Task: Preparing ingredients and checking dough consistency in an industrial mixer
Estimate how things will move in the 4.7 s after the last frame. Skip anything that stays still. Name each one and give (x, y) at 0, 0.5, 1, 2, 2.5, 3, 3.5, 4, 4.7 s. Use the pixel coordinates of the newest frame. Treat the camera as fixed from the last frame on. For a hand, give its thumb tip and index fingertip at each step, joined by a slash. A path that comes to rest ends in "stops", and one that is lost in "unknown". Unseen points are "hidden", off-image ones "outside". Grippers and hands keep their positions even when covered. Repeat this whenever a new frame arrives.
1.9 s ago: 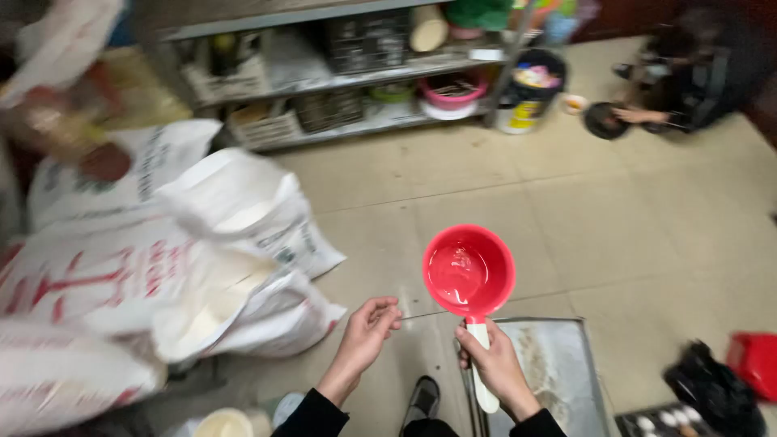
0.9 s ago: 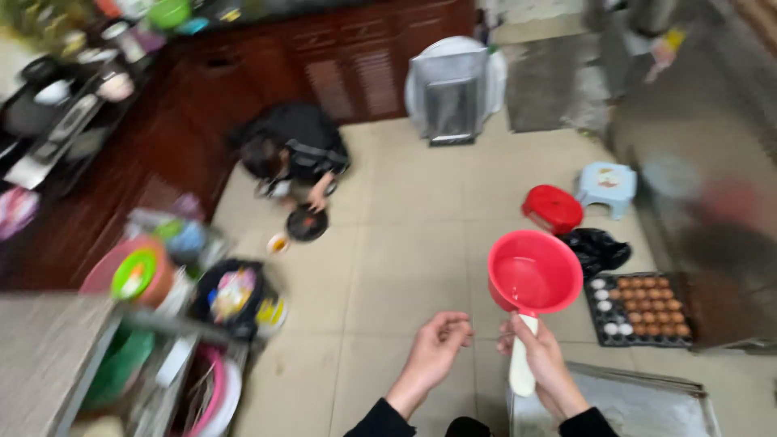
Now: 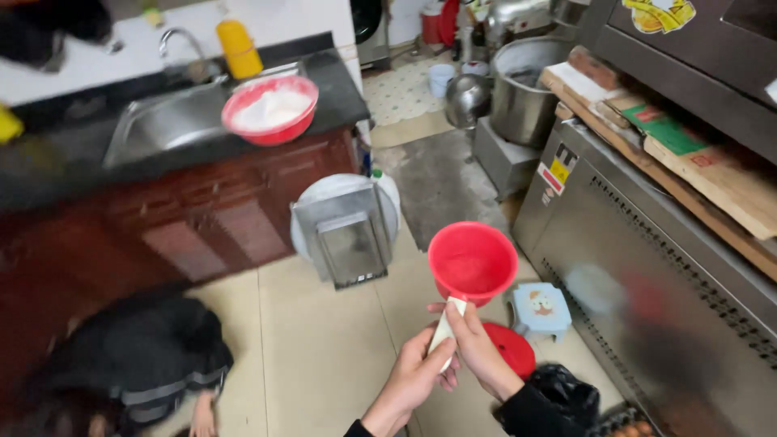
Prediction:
red plastic scoop with white handle: (471, 266) (397, 126) (347, 72) (315, 60) (336, 25) (336, 25) hidden hidden hidden
left hand: (452, 340)/(461, 334) (385, 165)/(390, 175) (346, 88)/(352, 95) (315, 74)/(322, 80) (371, 56)/(365, 59) (405, 74)/(383, 69) (440, 188)/(429, 194) (458, 369)/(453, 393) outside
right hand: (449, 305)/(432, 311) (473, 185)/(464, 190) (488, 79)/(480, 84) (465, 33)/(460, 37) (411, 42)/(405, 52) (400, 53)/(382, 49) (452, 181)/(433, 201) (324, 362)/(308, 399) outside

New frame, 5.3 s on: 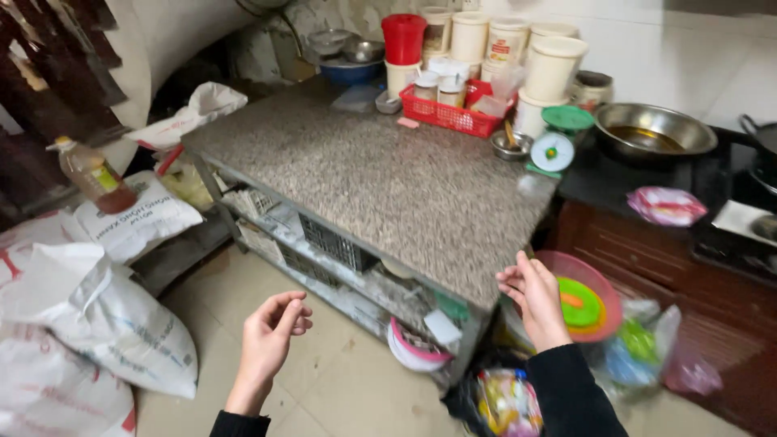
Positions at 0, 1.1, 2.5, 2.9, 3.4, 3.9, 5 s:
cream plastic tub of shredded food: (436, 33) (436, 33) (436, 33) (425, 24) (438, 30) outside (392, 167)
round white tub lid: (435, 12) (435, 12) (435, 12) (434, 10) (434, 2) outside (393, 145)
left hand: (295, 304)/(302, 298) (373, 105)/(377, 106) (443, 27)/(446, 24) (442, 20)/(443, 20) (441, 15)/(444, 16) outside (391, 169)/(390, 168)
right hand: (518, 255)/(515, 271) (410, 175)/(441, 184) unknown

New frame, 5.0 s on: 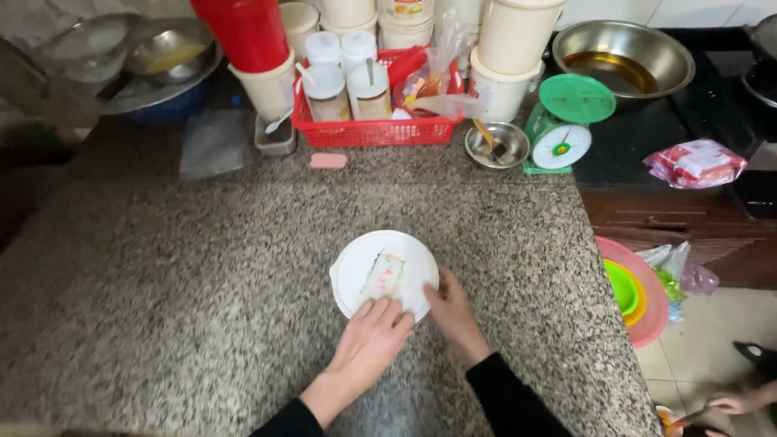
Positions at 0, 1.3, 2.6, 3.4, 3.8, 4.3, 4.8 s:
cream plastic tub of shredded food: (388, 297) (394, 314) stops
round white tub lid: (384, 274) (310, 230) (325, 272) stops
left hand: (414, 329)/(408, 324) (286, 241)/(291, 239) (345, 280)/(351, 268) (395, 289)/(402, 278) (405, 292)/(406, 286) (392, 282)/(396, 282) (404, 292)/(405, 281)
right hand: (421, 281)/(434, 268) (461, 280)/(462, 268) (373, 315)/(375, 306) (413, 292)/(413, 286) (417, 292)/(419, 285) (427, 285)/(423, 285) (418, 289)/(414, 288)

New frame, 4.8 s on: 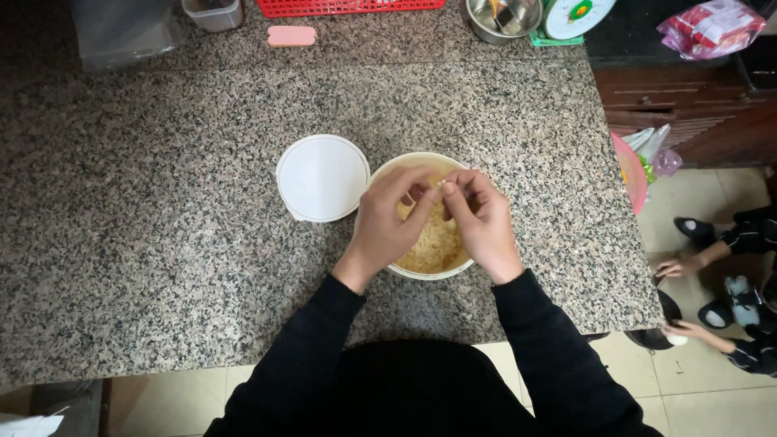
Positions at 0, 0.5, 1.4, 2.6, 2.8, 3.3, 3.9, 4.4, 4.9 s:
left hand: (439, 191)/(441, 177) (430, 186)/(432, 184) (429, 183)/(435, 190) (428, 189)/(428, 187) (420, 183)/(422, 181) (432, 190)/(435, 192) (431, 192)/(432, 191) (434, 192)/(434, 193) (416, 179)/(417, 180)
right hand: (446, 187)/(440, 186) (448, 187)/(442, 184) (454, 184)/(451, 184) (449, 186)/(443, 189) (459, 181)/(452, 184) (441, 195)/(436, 200) (440, 193)/(435, 191) (441, 192)/(438, 194) (462, 179)/(454, 182)

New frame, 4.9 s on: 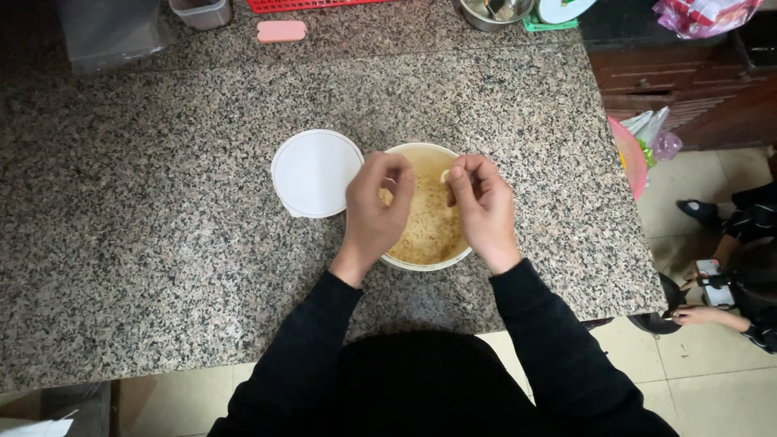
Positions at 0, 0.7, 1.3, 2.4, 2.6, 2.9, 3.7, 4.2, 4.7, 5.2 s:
left hand: (409, 170)/(410, 172) (427, 182)/(427, 185) (409, 169)/(412, 173) (412, 169)/(416, 174) (411, 169)/(415, 172) (435, 184)/(435, 183) (417, 174)/(416, 175) (429, 180)/(429, 178) (443, 193)/(440, 184) (429, 179)/(431, 179)
right hand: (456, 169)/(449, 172) (434, 181)/(433, 182) (449, 175)/(445, 179) (441, 186)/(439, 189) (449, 179)/(445, 181) (440, 184)/(439, 186) (444, 180)/(442, 184) (444, 179)/(437, 180) (444, 175)/(436, 153) (437, 182)/(432, 184)

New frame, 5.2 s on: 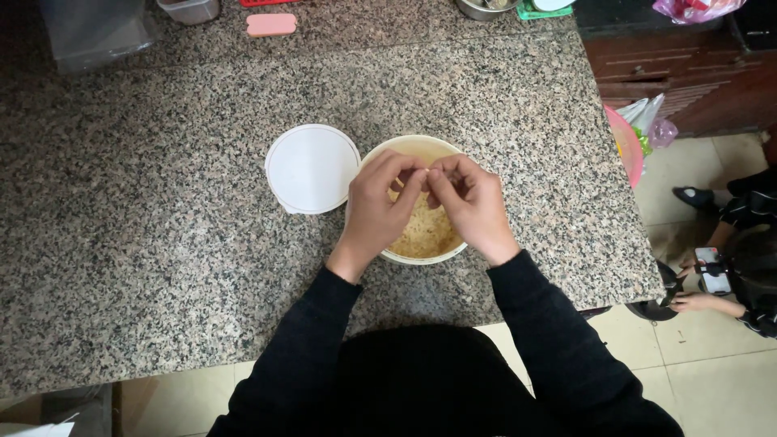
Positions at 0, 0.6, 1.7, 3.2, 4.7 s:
right hand: (431, 174)/(426, 177) (452, 162)/(443, 169) (427, 175)/(430, 176) (434, 173)/(436, 177) (426, 180)/(428, 182)

